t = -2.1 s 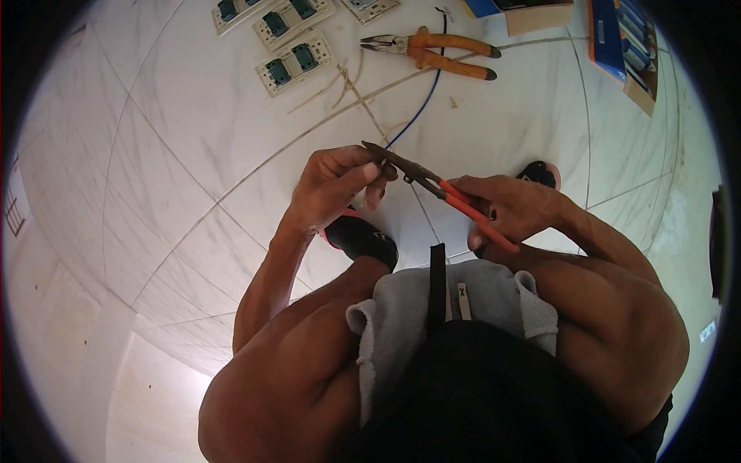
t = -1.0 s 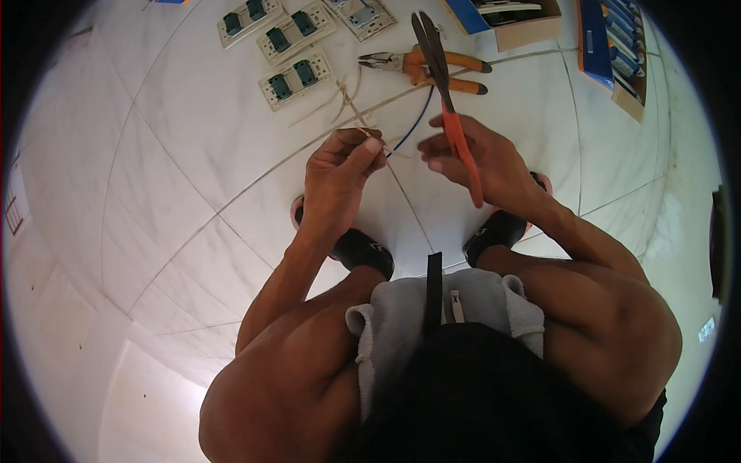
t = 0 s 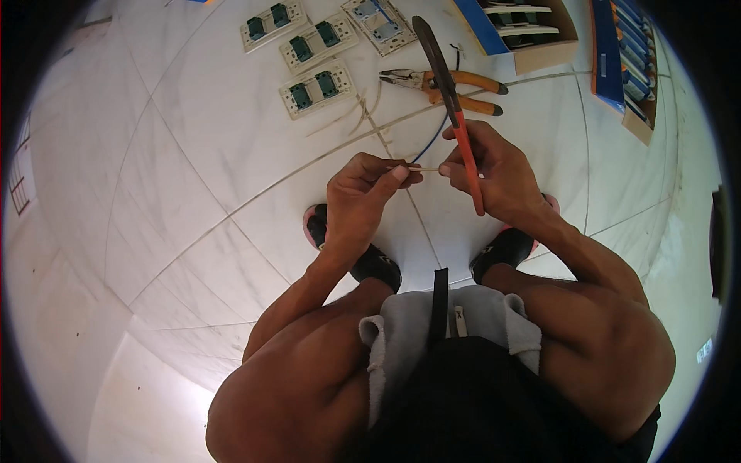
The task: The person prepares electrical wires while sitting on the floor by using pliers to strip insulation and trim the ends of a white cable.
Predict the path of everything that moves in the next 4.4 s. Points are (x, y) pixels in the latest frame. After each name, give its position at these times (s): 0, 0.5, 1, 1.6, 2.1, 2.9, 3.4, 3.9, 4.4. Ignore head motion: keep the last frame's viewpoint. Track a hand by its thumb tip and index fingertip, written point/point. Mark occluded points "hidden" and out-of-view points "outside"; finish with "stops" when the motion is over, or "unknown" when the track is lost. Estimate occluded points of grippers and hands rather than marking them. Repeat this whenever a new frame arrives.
red-handled snips: (456, 118) (441, 121) (370, 103) (383, 120) (383, 122) (386, 120) (385, 121) (381, 122) (391, 114)
short white wire: (418, 169) (414, 175) (325, 153) (328, 135) (324, 134) (327, 131) (331, 131) (331, 133) (321, 132)
left hand: (398, 169)/(397, 168) (394, 178)/(393, 172) (333, 155)/(331, 147) (323, 144)/(317, 140) (321, 145)/(309, 139) (330, 140)/(319, 130) (335, 137)/(327, 127) (335, 140)/(332, 135) (312, 133)/(318, 124)
right hand: (442, 173)/(445, 134) (437, 172)/(437, 136) (385, 138)/(387, 105) (388, 153)/(391, 125) stops

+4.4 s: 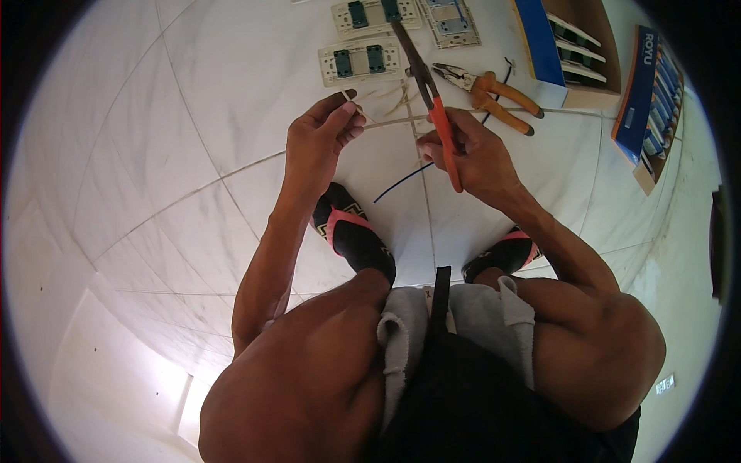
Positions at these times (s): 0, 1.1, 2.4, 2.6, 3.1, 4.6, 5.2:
red-handled snips: (435, 106) (464, 103) (443, 173) (441, 172) (440, 177) (434, 184) (432, 185)
short white wire: (355, 105) (424, 126) (393, 123) (392, 124) (390, 131) (387, 148) (386, 148)
left hand: (347, 104)/(351, 96) (413, 124)/(414, 119) (388, 124)/(392, 127) (388, 127)/(391, 128) (388, 129)/(390, 133) (382, 153)/(387, 148) (382, 155)/(387, 149)
right hand: (427, 149)/(431, 120) (442, 148)/(453, 112) (443, 225)/(450, 188) (442, 223)/(449, 191) (439, 223)/(445, 203) (438, 235)/(453, 183) (438, 236)/(453, 188)

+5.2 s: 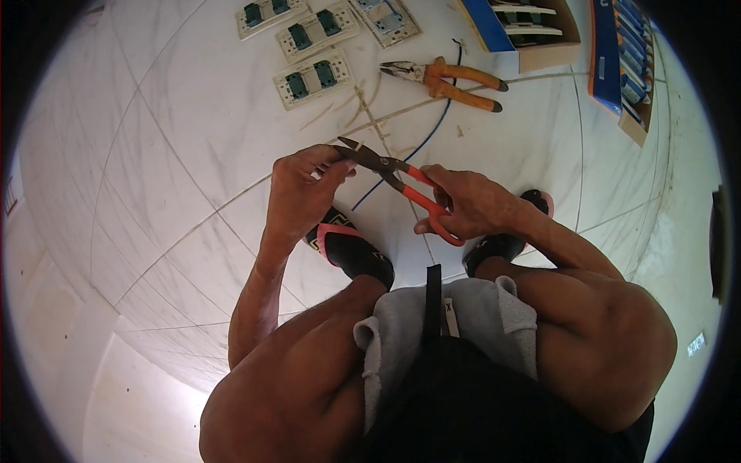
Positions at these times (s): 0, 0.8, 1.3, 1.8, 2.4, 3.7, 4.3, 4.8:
red-handled snips: (408, 184) (413, 189) (424, 203) (428, 202) (437, 168) stops
orange-handled pliers: (439, 79) (439, 79) (439, 79) (439, 79) (439, 79) (439, 75) (498, 162) (513, 202)
short white wire: (350, 157) (356, 166) (365, 181) (369, 171) (330, 132) (328, 122) (377, 112) (417, 119)
left hand: (345, 164)/(351, 158) (351, 169)/(369, 167) (359, 176)/(373, 187) (359, 172)/(378, 179) (319, 129)/(327, 123) (317, 126)/(323, 125) (343, 110)/(351, 114) (376, 107)/(381, 114)
right hand: (418, 234)/(430, 183) (428, 238)/(433, 183) (441, 256)/(434, 207) (453, 242)/(426, 230) (457, 199)/(460, 155) (449, 92)/(433, 57) (504, 180)/(490, 163) (516, 224)/(485, 204)

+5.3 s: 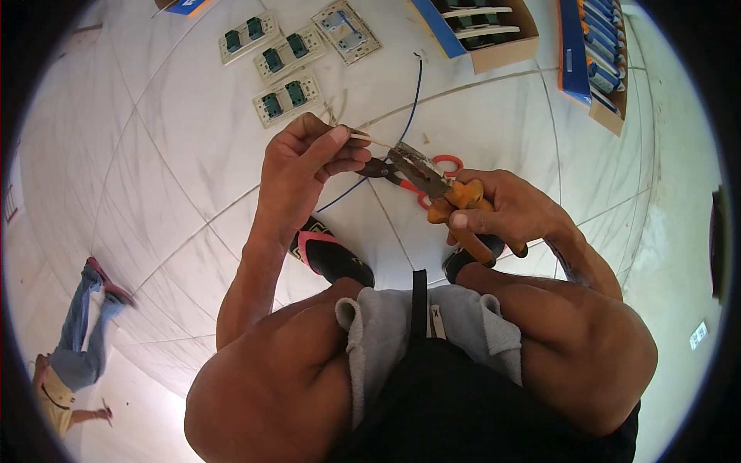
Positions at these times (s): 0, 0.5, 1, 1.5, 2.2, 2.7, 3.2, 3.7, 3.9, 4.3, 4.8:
short white wire: (368, 139) (364, 141) (366, 137) (359, 128) (359, 126) (359, 120) (358, 120) (359, 117) (351, 124) (351, 121) (356, 118)
left hand: (336, 130)/(337, 139) (337, 129)/(341, 135) (338, 127)/(339, 133) (354, 131)/(364, 127) (367, 131)/(380, 130) (367, 130)/(373, 127) (367, 132)/(373, 123) (366, 126)/(376, 114) (358, 129)/(368, 121) stops
right hand: (451, 223)/(440, 208) (451, 218)/(450, 209) (452, 219)/(450, 209) (441, 209)/(450, 199) (439, 210)/(439, 205) (438, 207)/(440, 202) (437, 208)/(435, 207) (440, 209)/(435, 208) stops

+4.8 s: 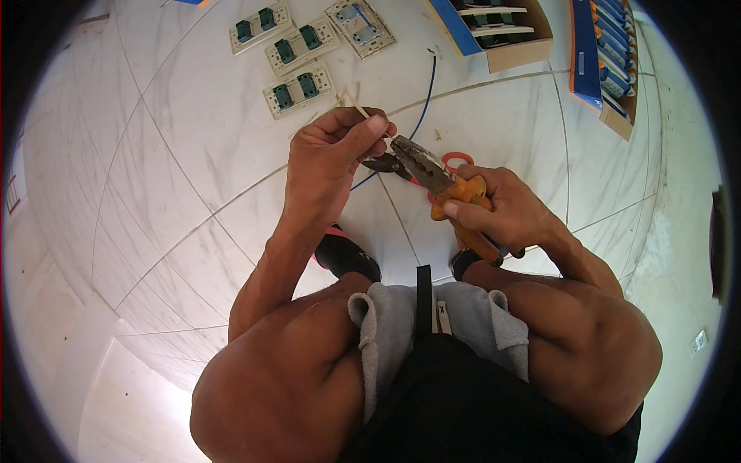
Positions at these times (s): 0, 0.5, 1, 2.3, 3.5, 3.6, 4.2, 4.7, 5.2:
orange-handled pliers: (456, 194) (453, 198) (453, 193) (438, 196) (439, 197) (438, 198) (442, 194) (445, 193) (445, 159)
short white wire: (365, 113) (363, 119) (363, 118) (351, 116) (364, 127) (363, 127) (359, 125) (360, 123) (357, 97)
left hand: (370, 121)/(377, 120) (375, 125)/(378, 121) (377, 122)/(373, 125) (343, 109)/(355, 113) (354, 116)/(366, 122) (354, 117)/(366, 123) (358, 114)/(364, 127) (366, 125)/(376, 131) (363, 95)/(369, 106)
right hand: (447, 212)/(442, 207) (446, 213)/(440, 214) (442, 210)/(438, 207) (458, 228)/(426, 204) (444, 216)/(429, 208) (444, 217)/(428, 209) (438, 211)/(433, 206) (441, 212)/(435, 212) (434, 179)/(458, 163)

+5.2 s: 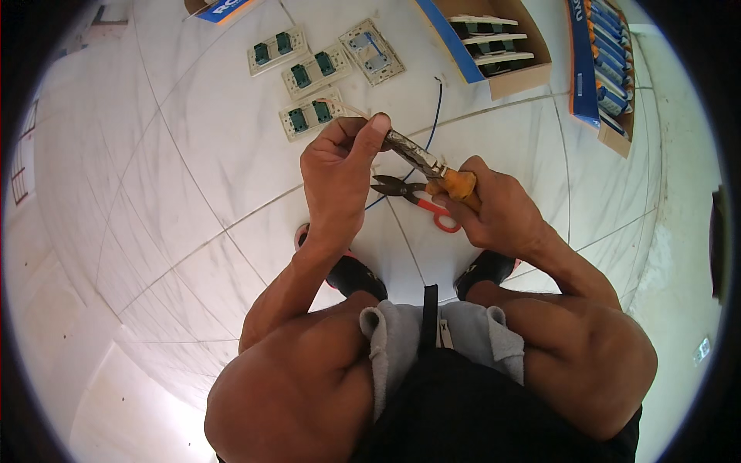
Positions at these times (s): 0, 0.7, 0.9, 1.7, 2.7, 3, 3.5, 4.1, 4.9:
orange-handled pliers: (453, 183) (450, 192) (446, 186) (448, 180) (475, 104) (504, 94) (523, 91) (503, 109) (464, 195)
short white wire: (370, 123) (356, 111) (353, 109) (355, 103) (439, 162) (452, 147) (465, 146) (456, 149) (379, 136)
left hand: (377, 121)/(382, 132) (375, 126)/(368, 107) (371, 121)/(363, 109) (369, 115)/(358, 109) (437, 188)/(428, 169) (430, 168)/(433, 142) (425, 185)/(436, 171) (443, 158)/(446, 151) (370, 142)/(377, 128)
right hand: (442, 202)/(465, 187) (439, 212)/(443, 206) (435, 212)/(454, 197) (440, 202)/(455, 186) (449, 141)/(454, 122) (468, 120)/(468, 100) (483, 117)/(481, 83) (467, 135)/(468, 100) (497, 228)/(466, 203)

